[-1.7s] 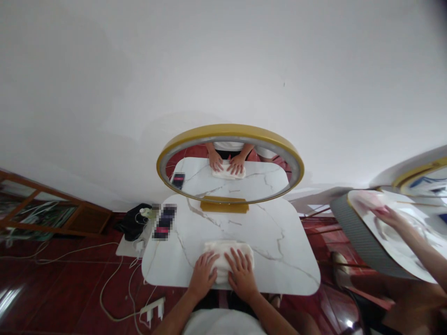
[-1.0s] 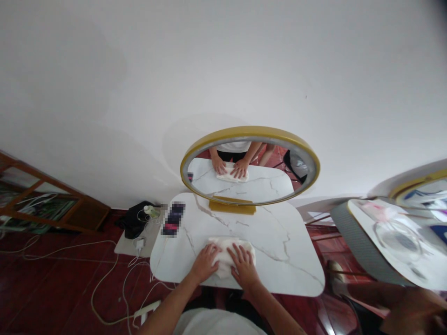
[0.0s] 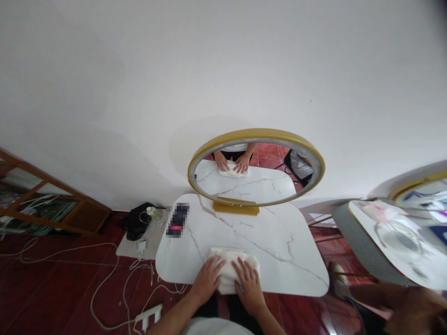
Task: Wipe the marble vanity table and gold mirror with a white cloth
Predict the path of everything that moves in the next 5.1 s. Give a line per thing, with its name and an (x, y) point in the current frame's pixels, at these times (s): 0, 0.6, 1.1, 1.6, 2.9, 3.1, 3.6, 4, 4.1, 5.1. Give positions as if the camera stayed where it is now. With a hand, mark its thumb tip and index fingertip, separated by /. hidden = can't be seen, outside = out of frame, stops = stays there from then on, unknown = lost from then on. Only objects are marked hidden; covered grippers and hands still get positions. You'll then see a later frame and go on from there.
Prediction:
white folded cloth: (232, 270) (246, 233) (265, 272) (279, 243) (299, 247) (296, 259) (245, 260) (212, 255) (210, 250) (200, 215)
left hand: (219, 277)/(226, 261) (235, 240)/(239, 226) (255, 291)/(257, 269) (268, 246)/(272, 236) (288, 255)/(292, 241) (285, 267)/(291, 253) (231, 269)/(239, 256) (195, 262)/(204, 251) (193, 251)/(202, 242) (200, 209)/(202, 200)
right hand: (239, 282)/(235, 263) (255, 239)/(247, 223) (273, 286)/(267, 267) (285, 252)/(282, 236) (304, 256)/(301, 240) (301, 270)/(299, 253) (251, 274)/(248, 255) (217, 272)/(215, 250) (214, 267)/(214, 245) (202, 241)/(197, 225)

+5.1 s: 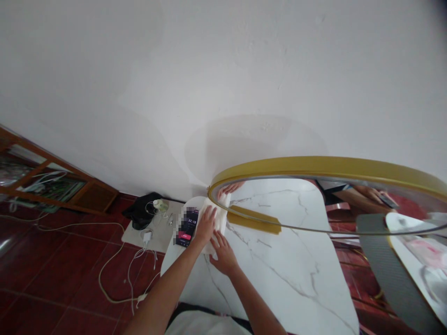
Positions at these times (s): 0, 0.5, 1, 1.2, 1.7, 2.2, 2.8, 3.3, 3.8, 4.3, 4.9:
white folded cloth: (213, 226) (212, 244) (214, 230) (213, 236) (233, 286) (219, 282) (237, 289) (259, 293) (248, 247) (253, 297) (266, 252)
left hand: (213, 220)/(217, 209) (211, 245)/(217, 231) (215, 224)/(220, 213) (215, 232)/(220, 219) (225, 285)/(227, 277) (205, 283)/(210, 269) (227, 293)/(229, 274) (244, 301)/(252, 277) (237, 252)/(242, 236) (240, 318)/(244, 293) (256, 259)/(260, 244)
right hand: (213, 258)/(209, 238) (212, 290)/(208, 266) (214, 260)/(210, 242) (217, 269)/(212, 249) (262, 305)/(247, 287) (219, 303)/(213, 278) (243, 310)/(234, 284) (263, 309)/(256, 286) (253, 260)/(244, 241) unknown

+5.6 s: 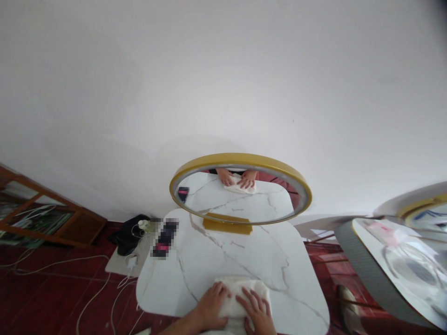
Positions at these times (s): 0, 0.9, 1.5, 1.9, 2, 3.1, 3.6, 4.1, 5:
white folded cloth: (240, 300) (224, 290) (219, 255) (223, 297) (223, 294) (256, 301) (274, 249) (282, 233) (276, 297)
left hand: (226, 326)/(230, 299) (206, 301)/(215, 281) (203, 267)/(213, 253) (204, 314)/(212, 296) (206, 306)/(213, 290) (243, 321)/(248, 302) (262, 254)/(267, 243) (268, 240)/(272, 228) (264, 317)/(266, 292)
right hand: (252, 323)/(237, 298) (238, 304)/(225, 283) (236, 269)/(224, 250) (244, 315)/(227, 290) (244, 307)/(228, 285) (276, 321)/(262, 296) (287, 259)/(279, 243) (291, 239)/(285, 225) (289, 312)/(282, 288)

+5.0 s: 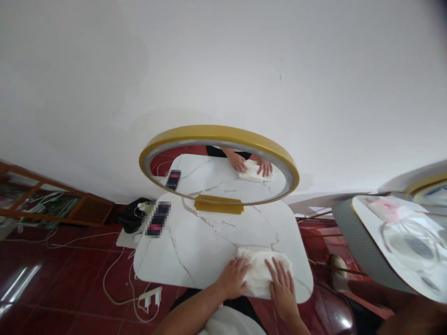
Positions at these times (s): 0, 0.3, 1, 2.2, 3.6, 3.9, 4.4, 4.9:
white folded cloth: (262, 270) (220, 266) (185, 252) (178, 233) (190, 260) (170, 258) (200, 264) (214, 265)
left hand: (248, 287)/(252, 266) (205, 283)/(213, 265) (171, 246)/(181, 236) (178, 229)/(184, 216) (178, 265)/(181, 256) (159, 263)/(161, 254) (188, 275)/(190, 256) (201, 274)/(205, 258)
right hand: (274, 282)/(268, 262) (238, 279)/(229, 259) (191, 278)/(190, 252) (177, 262)/(182, 241) (196, 273)/(193, 252) (174, 274)/(170, 255) (209, 279)/(201, 261) (222, 280)/(214, 261)

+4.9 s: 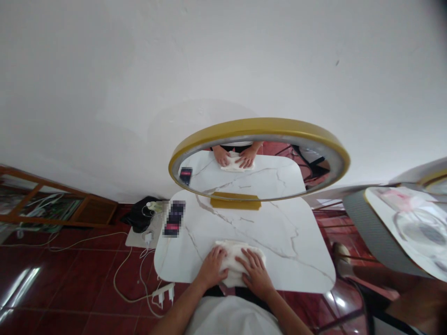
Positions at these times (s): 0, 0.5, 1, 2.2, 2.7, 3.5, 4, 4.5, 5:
white folded cloth: (237, 262) (225, 224) (237, 262) (216, 264) (219, 261) (213, 261) (257, 271) (226, 264) (242, 266)
left hand: (226, 271)/(227, 255) (215, 230)/(217, 219) (226, 271)/(226, 256) (206, 271)/(206, 254) (208, 268)/(209, 253) (203, 265)/(203, 253) (245, 282)/(246, 266) (215, 274)/(216, 263) (231, 274)/(232, 262)
right hand: (246, 275)/(237, 258) (234, 234)/(225, 220) (247, 276)/(236, 258) (227, 282)/(218, 262) (228, 278)/(219, 258) (224, 275)/(214, 257) (268, 288)/(258, 268) (236, 279)/(227, 261) (253, 280)/(244, 262)

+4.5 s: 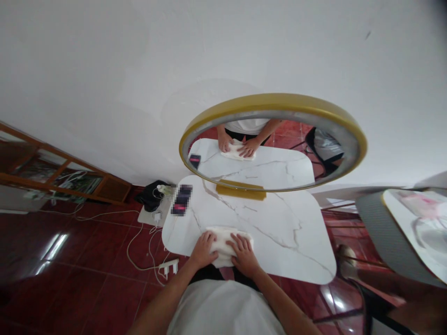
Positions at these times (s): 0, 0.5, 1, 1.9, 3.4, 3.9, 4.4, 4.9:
white folded cloth: (226, 245) (242, 248) (255, 250) (233, 209) (235, 211) (241, 232) (255, 250) (260, 214)
left hand: (216, 252)/(217, 242) (231, 254)/(232, 243) (243, 257)/(245, 244) (224, 211)/(226, 204) (226, 213)/(229, 202) (230, 241)/(234, 226) (240, 256)/(249, 240) (247, 218)/(254, 208)
right hand: (235, 259)/(228, 242) (251, 262)/(244, 245) (260, 266)/(256, 248) (239, 218)/(235, 206) (235, 217)/(231, 202) (241, 243)/(236, 227) (256, 260)/(252, 243) (261, 221)/(257, 207)

